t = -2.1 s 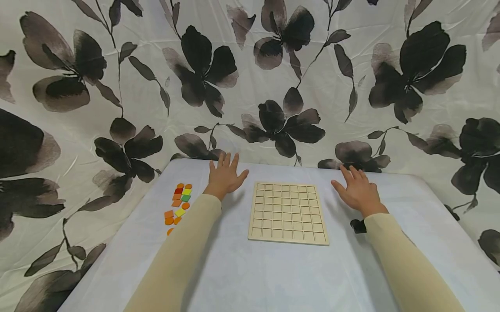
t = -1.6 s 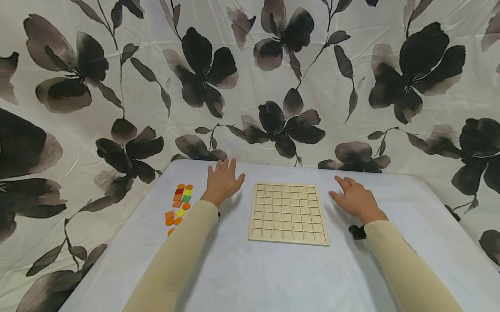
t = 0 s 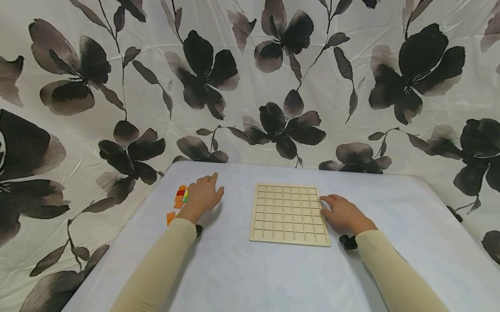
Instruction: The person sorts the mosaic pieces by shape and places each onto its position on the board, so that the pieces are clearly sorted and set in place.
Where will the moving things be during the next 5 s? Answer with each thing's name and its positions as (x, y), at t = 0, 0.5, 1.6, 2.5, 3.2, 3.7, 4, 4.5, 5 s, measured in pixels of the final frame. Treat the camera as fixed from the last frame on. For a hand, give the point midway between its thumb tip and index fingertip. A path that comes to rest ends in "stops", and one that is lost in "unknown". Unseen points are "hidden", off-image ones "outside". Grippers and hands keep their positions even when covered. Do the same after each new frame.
orange round mosaic piece: hidden hidden hidden hidden (195, 209) (205, 202) (215, 200) (227, 200) (236, 200)
left hand: (213, 180) (203, 183) (183, 201) (182, 208) (187, 206) (198, 203) (209, 202) (222, 200) (230, 201)

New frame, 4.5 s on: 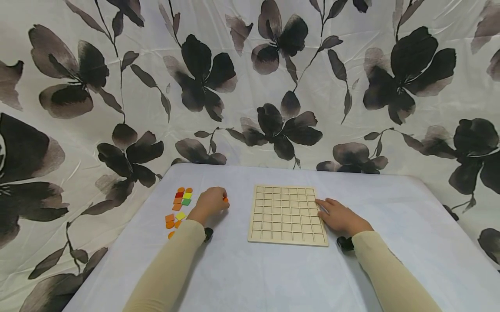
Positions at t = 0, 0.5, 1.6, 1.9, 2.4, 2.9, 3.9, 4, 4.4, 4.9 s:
orange round mosaic piece: (226, 201) (235, 201) (254, 201) (258, 201) stops
left hand: (220, 201) (229, 202) (247, 200) (252, 200) (253, 200) (254, 201) (250, 199) (247, 199) (235, 200) (223, 204)

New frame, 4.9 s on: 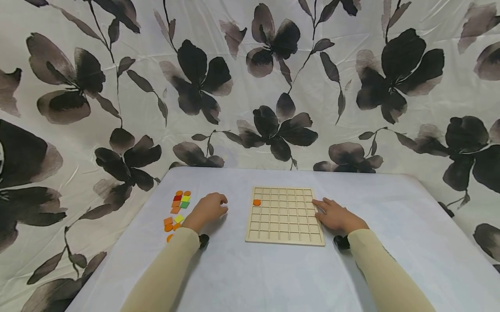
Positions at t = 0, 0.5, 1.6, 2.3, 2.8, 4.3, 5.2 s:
orange round mosaic piece: (177, 226) hidden hidden hidden (179, 226) (200, 217) (221, 211)
left hand: (221, 206) (208, 210) (182, 221) (174, 225) (174, 226) (196, 220) (217, 214)

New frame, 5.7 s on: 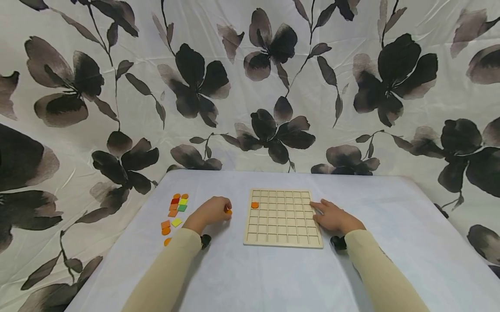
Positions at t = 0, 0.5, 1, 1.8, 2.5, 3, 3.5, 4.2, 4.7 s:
orange round mosaic piece: (229, 211) (237, 209) (245, 206) (255, 203) (260, 204) stops
left hand: (224, 214) (232, 212) (240, 207) (249, 204) (254, 204) (256, 204) (258, 205) (257, 205) (249, 203)

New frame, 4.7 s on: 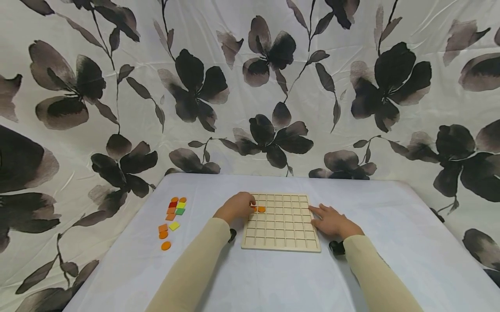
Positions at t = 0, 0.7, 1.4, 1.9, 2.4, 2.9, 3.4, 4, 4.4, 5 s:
left hand: (247, 207) (229, 210) (206, 217) (191, 222) (179, 227) (171, 233) (167, 239) (165, 243) (165, 243) (171, 238)

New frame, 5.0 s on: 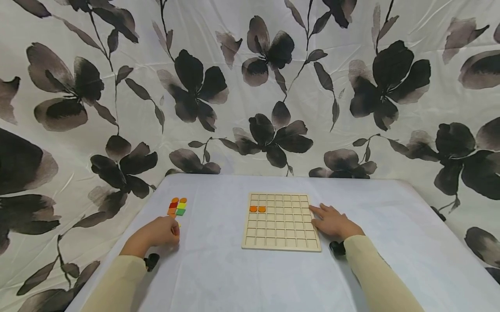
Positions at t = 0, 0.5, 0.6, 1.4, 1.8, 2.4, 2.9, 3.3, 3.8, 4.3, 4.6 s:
orange round mosaic piece: hidden (190, 229) (193, 228) (220, 216) (233, 213) (247, 209) (256, 208) (262, 206) (268, 206) (271, 208) (272, 209)
left hand: (171, 238) (185, 230) (188, 228) (216, 217) (228, 213) (241, 210) (250, 208) (257, 206) (263, 206) stops

